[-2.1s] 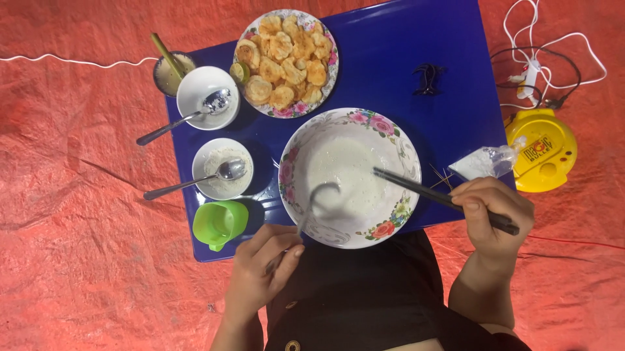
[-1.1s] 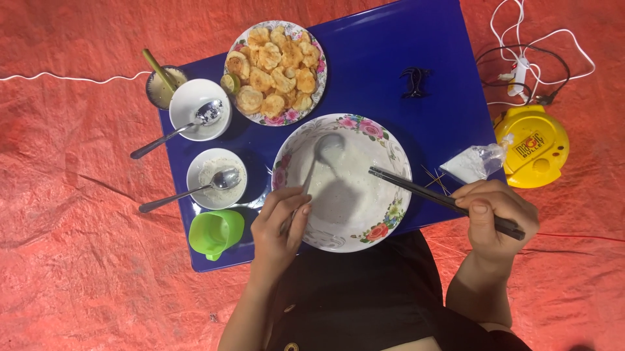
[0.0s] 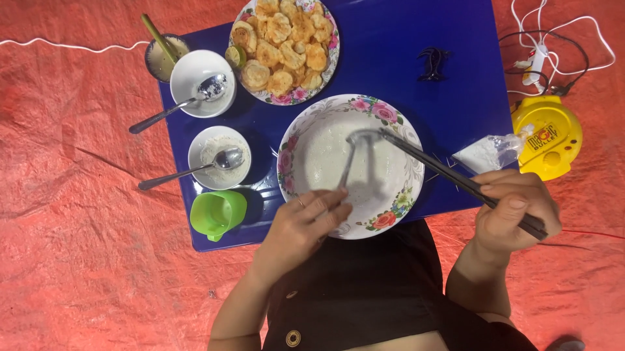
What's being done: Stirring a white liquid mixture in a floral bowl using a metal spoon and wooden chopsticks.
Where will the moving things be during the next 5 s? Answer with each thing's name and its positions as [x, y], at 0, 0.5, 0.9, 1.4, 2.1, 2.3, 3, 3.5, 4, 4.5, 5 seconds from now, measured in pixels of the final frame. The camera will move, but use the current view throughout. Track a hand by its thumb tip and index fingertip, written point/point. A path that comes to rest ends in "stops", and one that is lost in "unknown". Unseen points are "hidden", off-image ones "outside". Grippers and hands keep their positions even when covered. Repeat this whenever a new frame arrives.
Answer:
metal ladle spoon: [350, 163] [300, 192] [334, 196] [302, 162] [329, 208] [355, 189] [298, 187] [309, 187] [310, 157] [327, 204] [331, 147]
pair of black chopsticks: [463, 183] [436, 183] [459, 196] [450, 198] [471, 192] [473, 193] [433, 184] [437, 175] [438, 185] [472, 181] [427, 165]
left hand: [331, 209]/[347, 206] [303, 237]/[295, 231] [312, 242]/[317, 232] [314, 208]/[309, 201] [319, 272]/[321, 259] [334, 243]/[346, 241] [304, 229]/[300, 224] [304, 243]/[307, 231] [315, 200]/[314, 191] [297, 240]/[306, 235] [325, 204]/[328, 198]
right hand: [519, 196]/[495, 193] [457, 181]/[448, 185] [506, 200]/[490, 197] [481, 195]/[466, 198] [534, 199]/[518, 200] [539, 206]/[514, 206] [462, 187]/[448, 188] [479, 177]/[460, 179] [485, 173]/[461, 184] [556, 178]/[520, 183] [464, 162]/[447, 167]

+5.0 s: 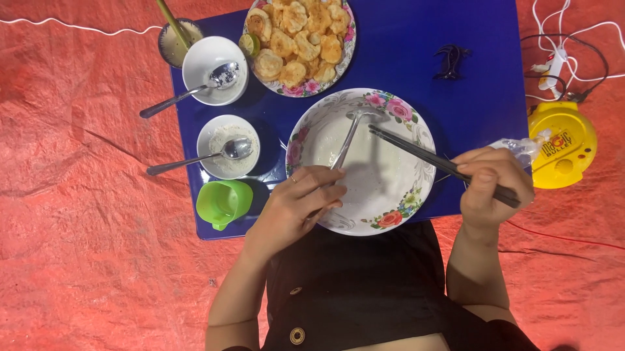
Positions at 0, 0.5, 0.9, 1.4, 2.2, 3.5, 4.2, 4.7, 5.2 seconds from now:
metal ladle spoon: [349, 141] [312, 195] [340, 182] [330, 147] [325, 161] [331, 166] [353, 193] [333, 163] [332, 153]
pair of black chopsticks: [444, 166] [467, 194] [478, 199] [492, 197] [458, 173] [476, 183] [502, 185] [466, 179] [460, 173]
left hand: [339, 199]/[342, 193] [305, 225]/[305, 221] [309, 242]/[316, 228] [329, 195]/[329, 184] [310, 225]/[317, 213] [324, 246]/[323, 230] [335, 218]/[339, 211] [315, 227]/[319, 218] [313, 193]/[321, 185]
right hand: [484, 164]/[464, 169] [513, 188]/[488, 193] [540, 196]/[511, 198] [573, 203]/[552, 198] [502, 173]/[479, 177] [541, 184]/[523, 183] [590, 196]/[556, 196] [511, 178]/[488, 181] [502, 165]/[475, 177]

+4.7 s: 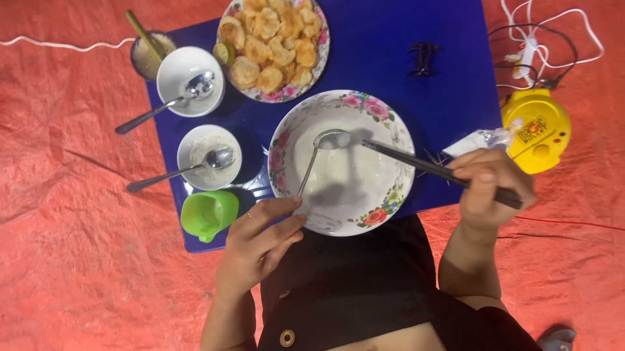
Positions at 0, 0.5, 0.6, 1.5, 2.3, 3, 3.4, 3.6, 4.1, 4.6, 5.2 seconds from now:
metal ladle spoon: [311, 167] [309, 157] [314, 168] [304, 151] [292, 184] [339, 187] [323, 147] [315, 143] [311, 207] [295, 176] [341, 184]
pair of black chopsticks: [441, 173] [436, 167] [438, 165] [428, 164] [447, 182] [469, 189] [429, 168] [420, 164] [440, 183] [453, 180] [466, 183]
left hand: [298, 232]/[301, 222] [293, 198]/[302, 189] [292, 208]/[299, 200] [300, 201]/[304, 196] [302, 225]/[295, 218] [333, 227]/[330, 222] [313, 196]/[320, 196] [309, 191]/[314, 187] [302, 216]/[301, 218] [306, 221]/[299, 214] [324, 207]/[328, 204]
right hand: [483, 169]/[463, 173] [474, 157]/[451, 170] [473, 155]/[453, 166] [459, 159]/[443, 165] [488, 183]/[471, 183] [537, 200]/[510, 199] [459, 169]/[447, 171] [441, 166]/[435, 166] [475, 181]/[457, 181] [500, 182]/[481, 181] [533, 192]/[517, 191]

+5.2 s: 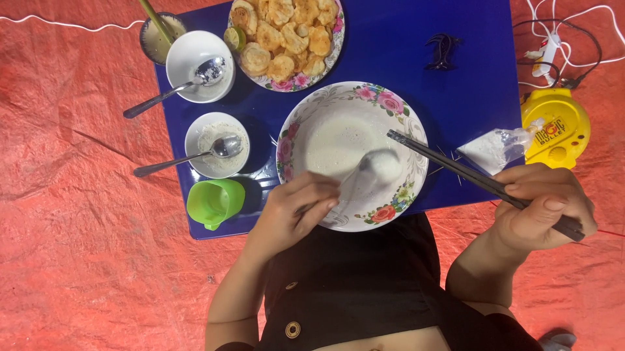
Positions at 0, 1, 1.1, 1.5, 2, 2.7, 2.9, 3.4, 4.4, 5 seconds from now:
metal ladle spoon: [353, 179] [298, 160] [296, 178] [335, 174] [307, 152] [320, 169] [306, 159] [352, 159] [337, 134] [301, 189]
pair of black chopsticks: [484, 184] [444, 171] [446, 175] [473, 184] [464, 179] [463, 194] [456, 195] [481, 200] [449, 175] [453, 178]
left hand: [335, 202]/[338, 199] [295, 194]/[297, 189] [288, 206]/[290, 203] [312, 225]/[318, 214] [304, 202]/[305, 192] [308, 245]/[308, 230] [313, 216]/[309, 205] [338, 204]/[342, 194] [320, 188]/[329, 187] [293, 220]/[292, 214]
right hand: [557, 198]/[538, 194] [472, 173]/[456, 173] [480, 175]/[462, 178] [529, 184]/[508, 183] [515, 180]/[494, 179] [512, 192]/[486, 193] [497, 193]/[477, 193] [551, 209]/[534, 205] [488, 173]/[470, 175] [487, 175]/[470, 178]

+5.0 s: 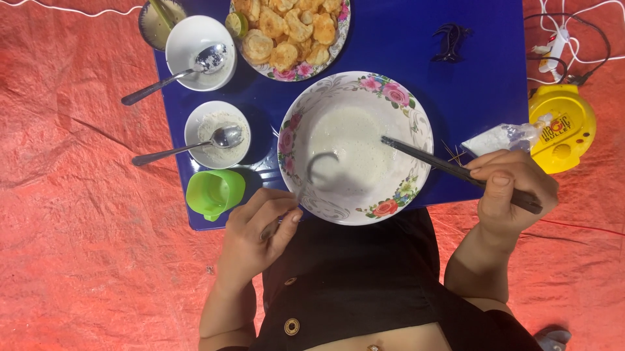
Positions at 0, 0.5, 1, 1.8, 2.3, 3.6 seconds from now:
metal ladle spoon: [306, 181] [331, 156] [313, 144] [337, 196] [337, 138] [323, 131]
pair of black chopsticks: [461, 174] [472, 178] [469, 188] [466, 179] [470, 173] [471, 184]
left hand: [296, 213]/[295, 207] [318, 225]/[317, 211] [321, 188]/[315, 179] [332, 257]/[327, 247] [326, 192]/[336, 188] [345, 154]/[329, 160]
right hand: [498, 171]/[479, 174] [519, 180]/[497, 179] [509, 189]/[488, 188] [511, 185]/[492, 181] [526, 188]/[498, 180] [521, 202]/[501, 193]

